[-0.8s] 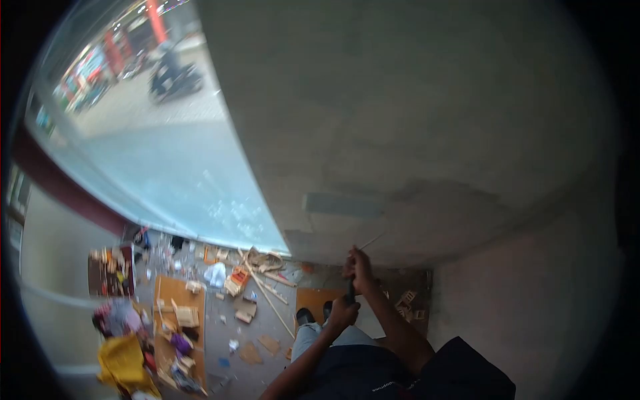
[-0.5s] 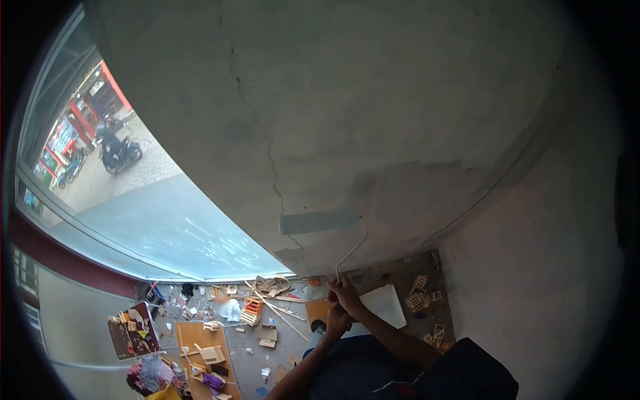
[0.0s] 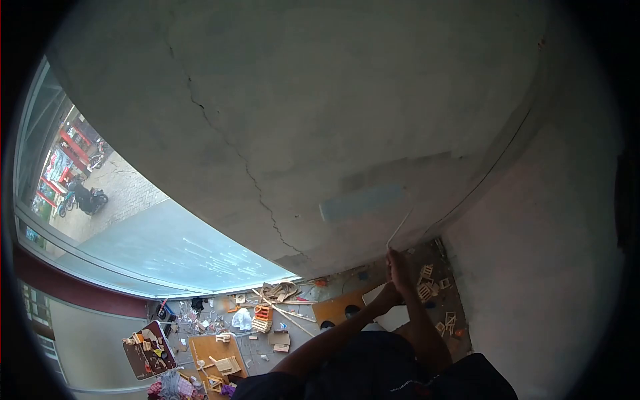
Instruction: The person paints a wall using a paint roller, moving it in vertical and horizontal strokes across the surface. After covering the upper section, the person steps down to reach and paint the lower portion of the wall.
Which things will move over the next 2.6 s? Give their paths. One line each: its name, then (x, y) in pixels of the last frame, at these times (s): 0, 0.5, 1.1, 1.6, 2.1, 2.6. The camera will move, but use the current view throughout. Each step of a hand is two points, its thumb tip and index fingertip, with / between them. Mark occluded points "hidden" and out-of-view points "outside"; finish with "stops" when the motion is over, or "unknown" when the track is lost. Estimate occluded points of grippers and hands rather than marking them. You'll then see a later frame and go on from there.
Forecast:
paint roller with light blue sleeve: (363, 203) (389, 173) (384, 171) (380, 189) (377, 165) (371, 171)
left hand: (405, 295)/(406, 290) (427, 263)/(428, 258) (427, 257)/(425, 254) (423, 267)/(421, 264) (426, 267)/(423, 262) (421, 269)/(418, 264)
right hand: (392, 251)/(391, 263) (417, 220)/(416, 234) (415, 217)/(412, 228) (408, 232)/(404, 237) (412, 220)/(410, 220) (401, 225)/(399, 227)

